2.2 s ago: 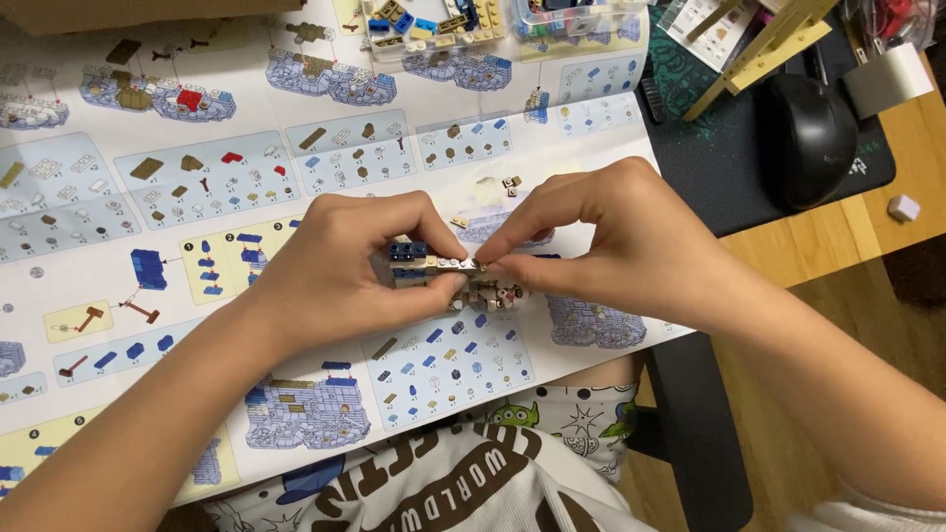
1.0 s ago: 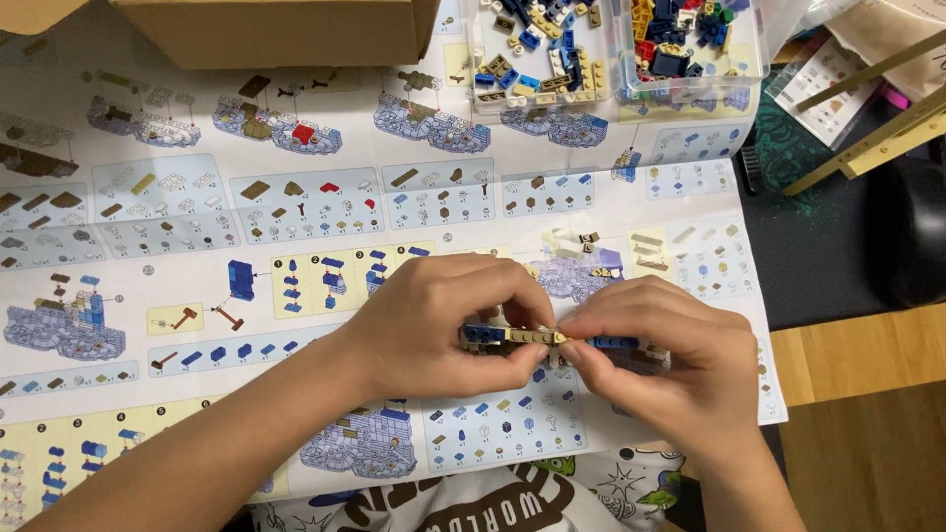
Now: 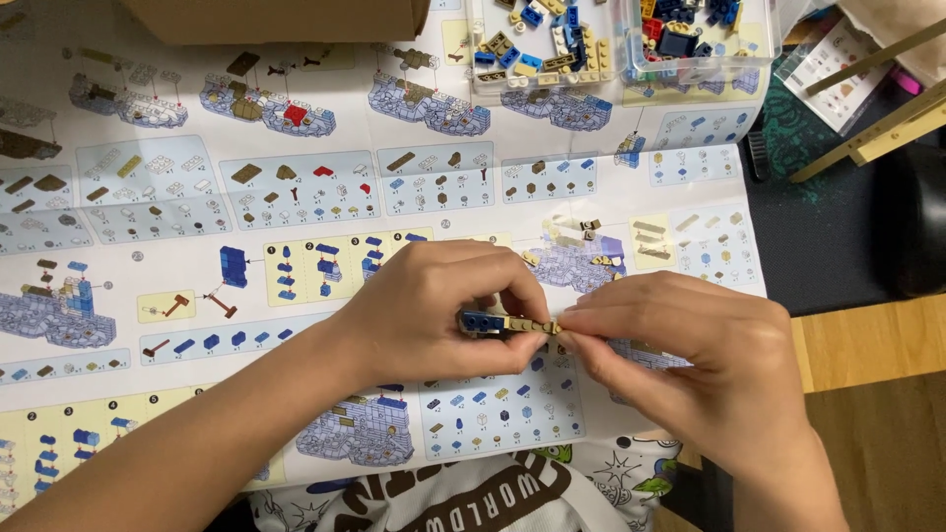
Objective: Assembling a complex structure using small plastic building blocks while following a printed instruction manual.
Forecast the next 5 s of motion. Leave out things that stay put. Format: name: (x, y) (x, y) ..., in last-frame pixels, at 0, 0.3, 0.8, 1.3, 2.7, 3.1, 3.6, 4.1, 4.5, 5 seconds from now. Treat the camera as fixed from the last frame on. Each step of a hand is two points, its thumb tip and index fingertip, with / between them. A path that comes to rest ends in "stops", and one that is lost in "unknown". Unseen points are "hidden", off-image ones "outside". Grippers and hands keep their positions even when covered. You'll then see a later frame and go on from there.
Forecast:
tiny brown block: (590, 235) (590, 235) (590, 235) (590, 235) (590, 235) (590, 235) (590, 235) (590, 235) (572, 231) (566, 231)
left hand: (535, 333)/(538, 324) (535, 335)/(537, 325) (539, 344)/(556, 324) (558, 342)/(576, 338) (543, 348)/(557, 329) (533, 346)/(542, 330) (508, 349)/(515, 336) (518, 344)/(522, 335) (523, 342)/(528, 329) (526, 342)/(530, 328)
right hand: (566, 342)/(563, 320) (562, 343)/(563, 323) (735, 282)/(700, 271) (762, 283)/(720, 278) (690, 383)/(665, 356) (686, 378)/(662, 355) (645, 289)/(644, 267) (600, 237)/(592, 212) (575, 212)/(598, 213) (576, 219)/(583, 213)

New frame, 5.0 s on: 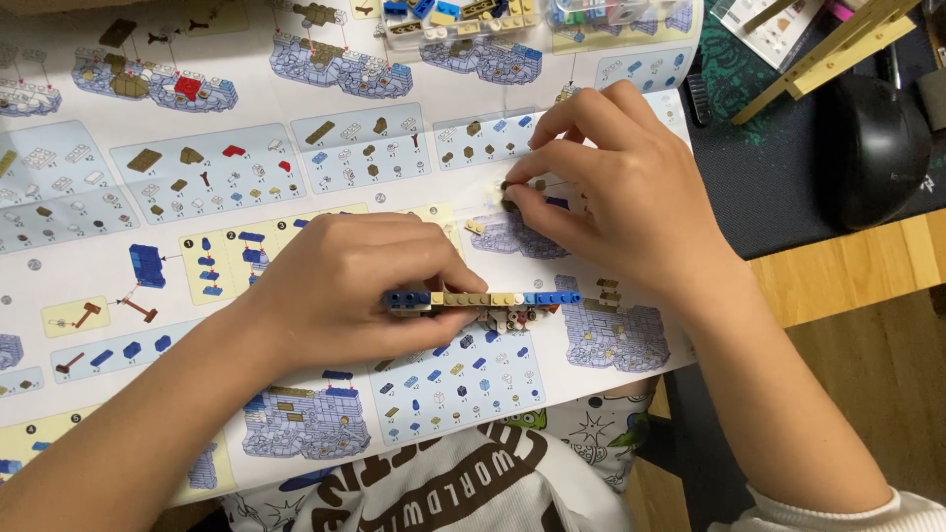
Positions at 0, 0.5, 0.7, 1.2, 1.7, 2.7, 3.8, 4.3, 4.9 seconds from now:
tiny brown block: (507, 195) (508, 288) (490, 297) (492, 299) (487, 295) (485, 288) (485, 292) hidden hidden
right hand: (515, 180)/(521, 174) (514, 281)/(510, 266) (496, 297)/(490, 282) (494, 303)/(500, 287) (494, 303)/(512, 299) (505, 296)/(495, 282) (497, 304)/(488, 288) (509, 288)/(483, 281) (516, 289)/(512, 283)

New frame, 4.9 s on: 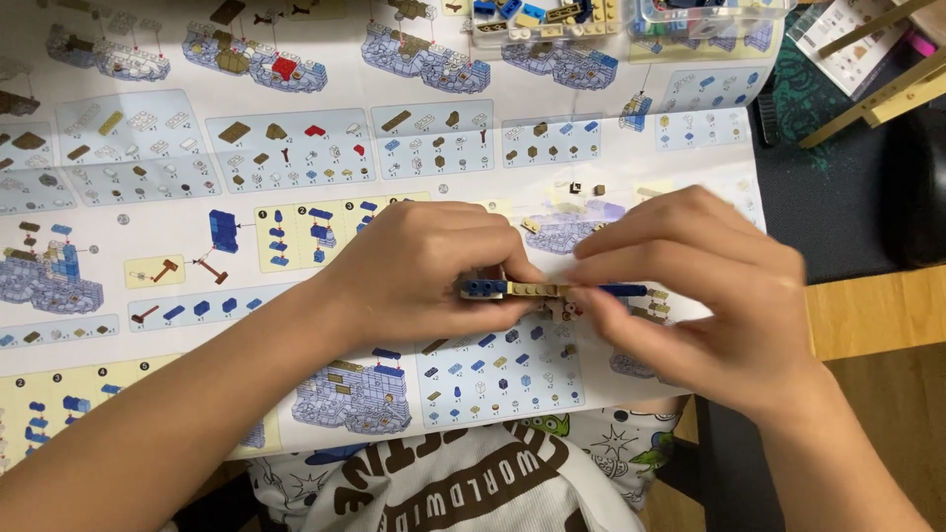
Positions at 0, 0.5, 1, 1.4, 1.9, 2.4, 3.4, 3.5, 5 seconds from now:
blue and tan block wall assembly: (547, 291) (555, 291) (532, 292) (532, 291) (536, 272) (536, 280) (555, 300) (550, 310) (545, 310)
tiny brown block: hidden hidden (548, 291) (548, 291) (552, 272) (549, 278) hidden hidden hidden
small tan plate: (531, 225) (531, 225) (531, 225) (531, 225) (531, 225) (531, 225) (531, 225) (531, 225) (623, 261)
left hand: (530, 303)/(533, 291) (533, 301)/(530, 292) (528, 301)/(524, 292) (530, 302)/(518, 295) (530, 294)/(529, 275) (531, 299)/(529, 285) (530, 311)/(523, 303) (526, 315)/(519, 310) (529, 317)/(528, 313)
right hand: (581, 285)/(577, 279) (578, 363)/(576, 341) (555, 289)/(560, 277) (553, 299)/(579, 303) (554, 280)/(566, 272) (552, 293)/(584, 296) (618, 234)/(599, 224) (587, 238)/(577, 213) (629, 269)/(629, 251)

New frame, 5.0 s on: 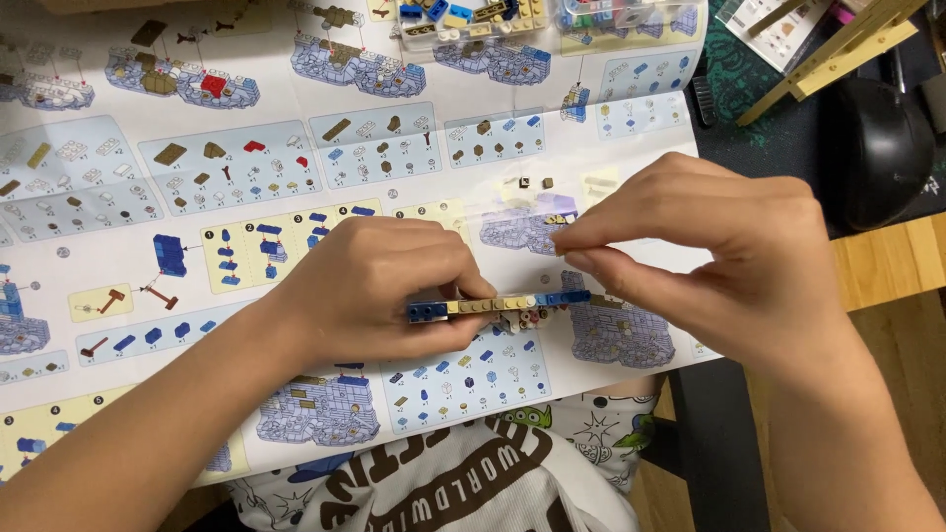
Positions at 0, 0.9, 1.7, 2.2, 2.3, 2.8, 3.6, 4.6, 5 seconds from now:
blue and tan block wall assembly: (498, 306) (486, 307) (485, 306) (490, 307) (488, 307) (494, 303) (501, 364) (504, 321) (499, 290)
small tan plate: (560, 251) (502, 306) (497, 304) (501, 306) (499, 307) (511, 307) hidden hidden hidden
tiny dark square block: (523, 183) (523, 183) (523, 183) (523, 183) (523, 183) (523, 183) (523, 183) (543, 202) (550, 240)
left hand: (483, 314)/(481, 310) (481, 313)/(478, 306) (481, 313)/(474, 306) (483, 315)/(476, 306) (484, 314)/(475, 307) (484, 313)/(479, 308) (483, 365)/(469, 366) (491, 329)/(476, 327) (495, 305)/(493, 295)
right hand: (566, 258)/(565, 241) (524, 311)/(514, 290) (525, 313)/(513, 300) (522, 315)/(515, 292) (522, 315)/(514, 294) (525, 310)/(519, 289) (582, 188)/(569, 172) (555, 202)/(551, 202) (554, 243)/(570, 239)

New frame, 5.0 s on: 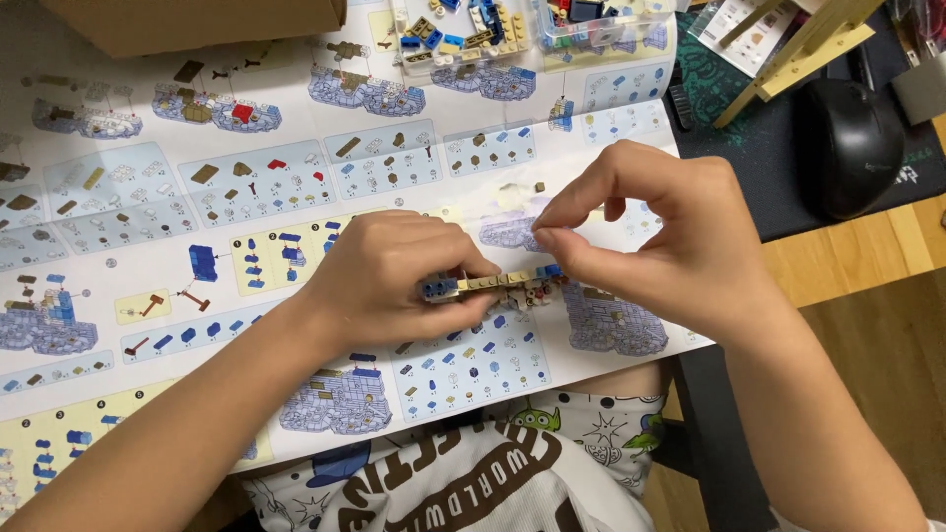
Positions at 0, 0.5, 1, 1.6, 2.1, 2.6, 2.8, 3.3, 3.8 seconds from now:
tiny dark square block: (535, 231) (521, 233) (502, 255) (492, 276) (493, 276) (496, 274) (494, 276) hidden hidden
right hand: (539, 233)/(553, 228) (529, 252)/(532, 223) (496, 270)/(513, 248) (494, 280)/(503, 262) (503, 287)/(503, 273) (507, 284)/(525, 282) (503, 291)/(513, 282) (497, 294)/(495, 260) (500, 270)/(506, 263)

